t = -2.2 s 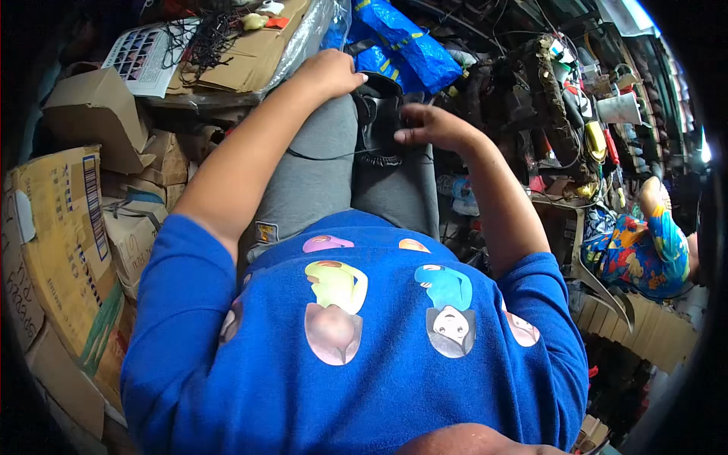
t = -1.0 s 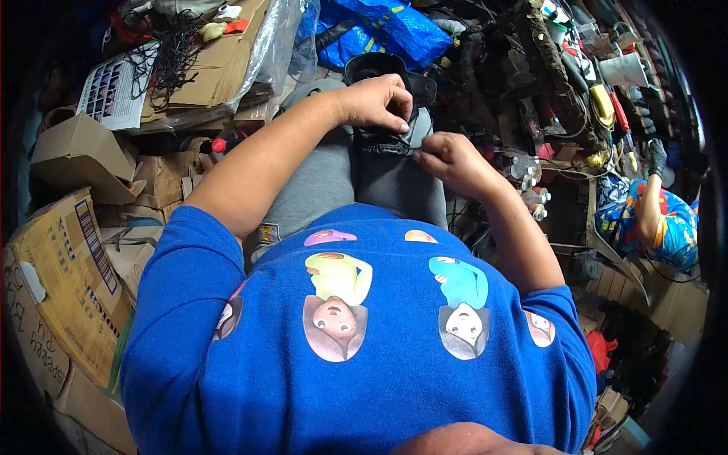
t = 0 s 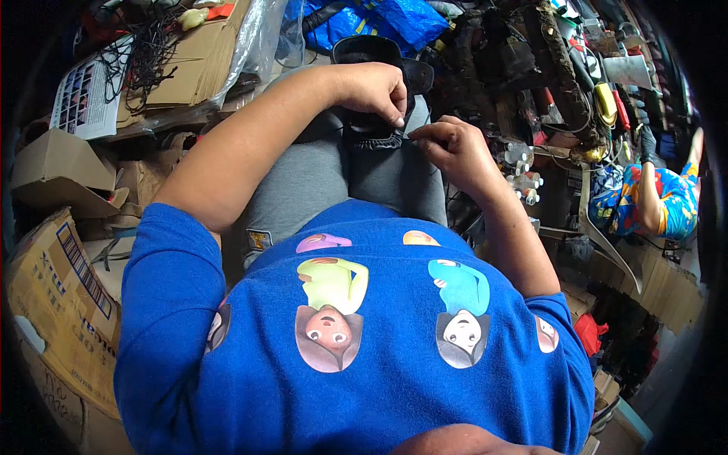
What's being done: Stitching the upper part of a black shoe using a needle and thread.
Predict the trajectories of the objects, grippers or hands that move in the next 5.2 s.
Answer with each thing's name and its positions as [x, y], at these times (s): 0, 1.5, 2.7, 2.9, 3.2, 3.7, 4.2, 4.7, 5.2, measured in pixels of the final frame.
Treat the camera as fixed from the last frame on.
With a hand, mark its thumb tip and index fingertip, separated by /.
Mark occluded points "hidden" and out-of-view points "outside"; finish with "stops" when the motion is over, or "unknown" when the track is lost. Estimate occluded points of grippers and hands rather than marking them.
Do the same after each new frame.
stitching needle (hooked awl): [409, 138] [410, 130] [402, 126] [406, 130] [402, 134] [398, 131] stops
black thread: [396, 130] [390, 129] [391, 126] [384, 126] [343, 97] [383, 123] [386, 127] stops
left hand: [396, 128]/[394, 123] [390, 128]/[406, 121] [382, 128]/[400, 120] [363, 120]/[379, 97] [273, 73]/[302, 61] [357, 122]/[365, 115] [360, 126]/[373, 122] [359, 129]/[374, 125] [379, 134]/[375, 123]
right hand: [426, 147]/[416, 137] [430, 140]/[416, 130] [408, 138]/[404, 128] [419, 141]/[412, 130] [422, 149]/[406, 135] [427, 148]/[409, 131] [426, 141]/[405, 131] [420, 144]/[407, 130] [405, 136]/[400, 128]

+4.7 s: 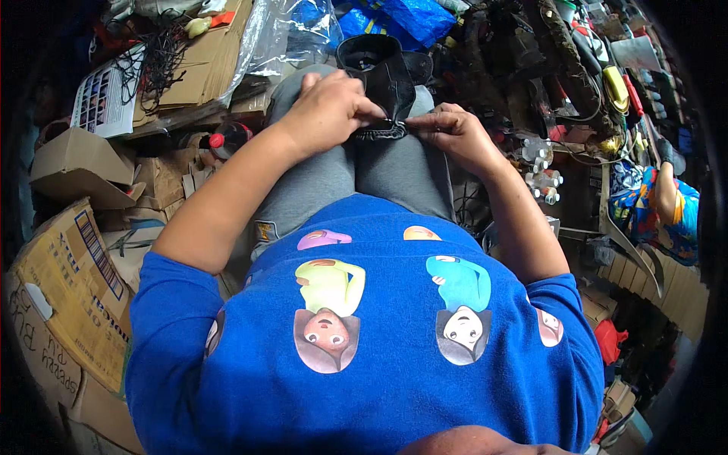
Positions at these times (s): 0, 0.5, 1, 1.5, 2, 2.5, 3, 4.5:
stitching needle (hooked awl): [403, 123] [402, 119] [419, 121] hidden hidden hidden hidden hidden
black thread: [390, 121] [394, 122] [399, 118] [423, 122] [398, 120] [427, 121] [395, 112] [405, 116]
left hand: [361, 122]/[376, 117] [382, 126]/[379, 116] [365, 116]/[368, 112] [378, 121]/[386, 116] [349, 116]/[361, 112] [401, 86]/[410, 100] [92, 118]/[94, 114] [384, 121]/[402, 119]
right hand: [425, 136]/[410, 122] [408, 128]/[404, 120] [426, 131]/[429, 129] [458, 103]/[463, 97] [431, 124]/[425, 120] [447, 62]/[433, 67] [583, 148]/[581, 142] [425, 125]/[416, 125]

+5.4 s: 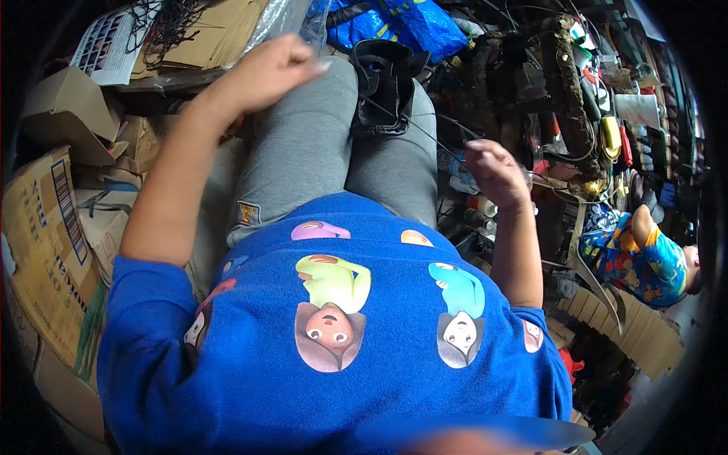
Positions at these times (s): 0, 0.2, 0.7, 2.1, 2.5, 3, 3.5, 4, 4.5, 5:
stitching needle (hooked awl): [469, 132] [469, 141] hidden [414, 132] [411, 129] [412, 122] [414, 126] [410, 125] stops
black thread: [392, 114] [417, 115] [337, 75] [399, 118] [398, 119] [403, 117] [402, 118] [400, 118] [403, 118] [385, 109]
left hand: [321, 73]/[304, 84] [355, 24]/[345, 62] [318, 13]/[297, 42] [400, 110]/[404, 107] [393, 110]/[403, 109] [402, 112]/[411, 111] [398, 113]/[409, 113] [393, 115]/[407, 115] [394, 115]/[410, 110] [356, 80]/[382, 75]
right hand: [479, 154]/[464, 143] [521, 157]/[497, 138] [451, 167]/[467, 178] [434, 141]/[427, 127] [432, 138]/[422, 125] [430, 134]/[421, 121] [427, 140]/[417, 126] [426, 136]/[417, 123] [420, 130]/[414, 121] [417, 141]/[409, 128]

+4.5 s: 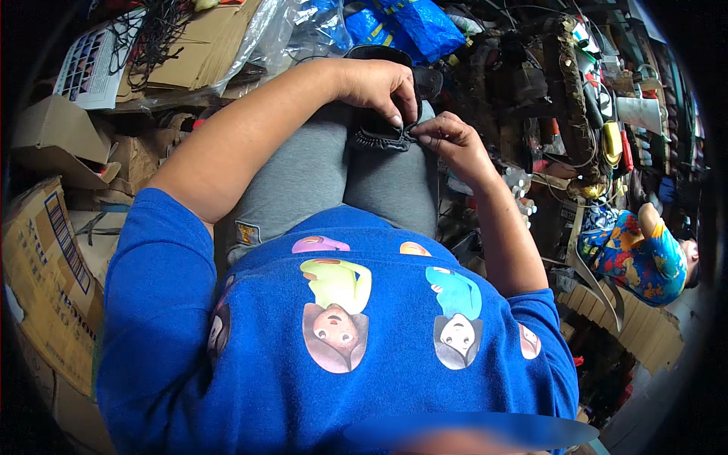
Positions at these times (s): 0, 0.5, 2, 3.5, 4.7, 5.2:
stitching needle (hooked awl): [411, 134] [407, 135] [402, 136] [404, 133] [436, 161] [430, 170]
black thread: [403, 130] [385, 123] [366, 124] [388, 128] [418, 153] [416, 153]
left hand: [394, 127]/[410, 121] [354, 92]/[382, 87] [330, 129]/[343, 123] [370, 130]/[379, 120] [378, 130]/[382, 126] [385, 133]/[383, 124]
right hand: [420, 141]/[414, 132] [418, 153]/[410, 140] [418, 149]/[407, 136] [414, 143]/[405, 127] [442, 165]/[443, 159] [429, 168]/[426, 170]

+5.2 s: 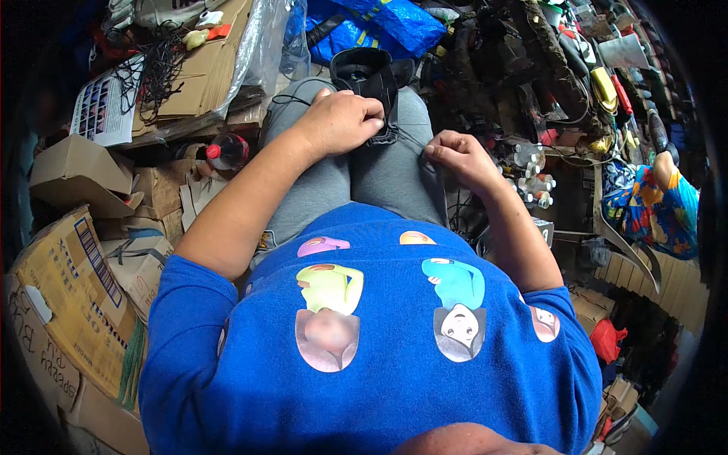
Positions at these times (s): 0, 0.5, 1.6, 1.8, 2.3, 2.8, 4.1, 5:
stitching needle (hooked awl): [430, 154] [418, 147] [448, 123] [452, 119] [469, 137] hidden hidden [439, 123]
black thread: [412, 140] [409, 140] [393, 124] [395, 121] [387, 117] [404, 110] [392, 121] [405, 120]
left hand: [378, 126]/[375, 119] [403, 134]/[374, 125] [346, 123]/[356, 122] [276, 122]/[279, 117] [174, 106]/[182, 92] [381, 107]/[388, 88] [377, 120]/[388, 109] [327, 53]/[336, 88]
right hand: [428, 152]/[426, 155] [416, 153]/[422, 147] [425, 124]/[415, 122] [473, 127]/[472, 122] [484, 143]/[483, 138] [418, 110]/[411, 100] [409, 125]/[402, 121] [436, 134]/[450, 141]

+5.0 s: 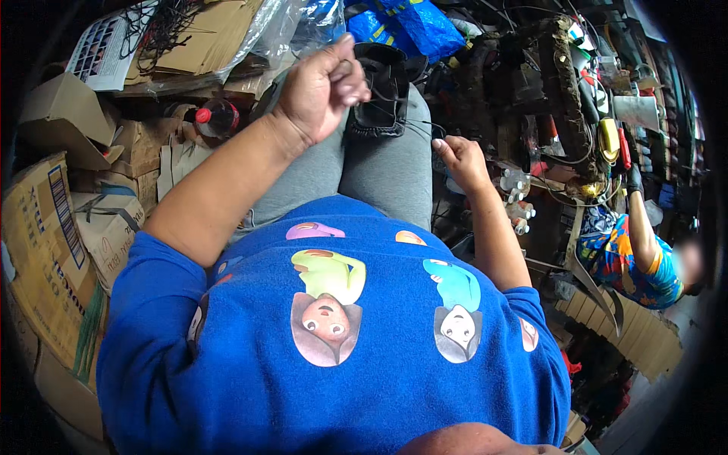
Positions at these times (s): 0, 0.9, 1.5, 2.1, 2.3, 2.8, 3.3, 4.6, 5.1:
stitching needle (hooked awl): [439, 132] [463, 150] [457, 147] [448, 144] [444, 143] [412, 147] [405, 142] [402, 132] [398, 137]
black thread: [409, 123] [416, 122] [406, 119] [417, 149] [412, 142] [406, 139] [397, 130] [397, 109] [340, 122]
left hand: [352, 37]/[352, 75] [404, 96]/[381, 79] [410, 117]/[405, 104] [414, 119]/[407, 104] [408, 113]/[400, 104] [397, 125]/[402, 118] [388, 123]/[405, 126] [384, 81]/[407, 82] [278, 113]/[295, 106]
right hand: [435, 142]/[446, 152] [490, 156]/[472, 148] [404, 142]/[413, 138] [428, 174]/[447, 185] [448, 173]/[458, 182] [432, 163]/[420, 143] [424, 165]/[413, 146] [413, 145]/[407, 134] [417, 163]/[403, 145]

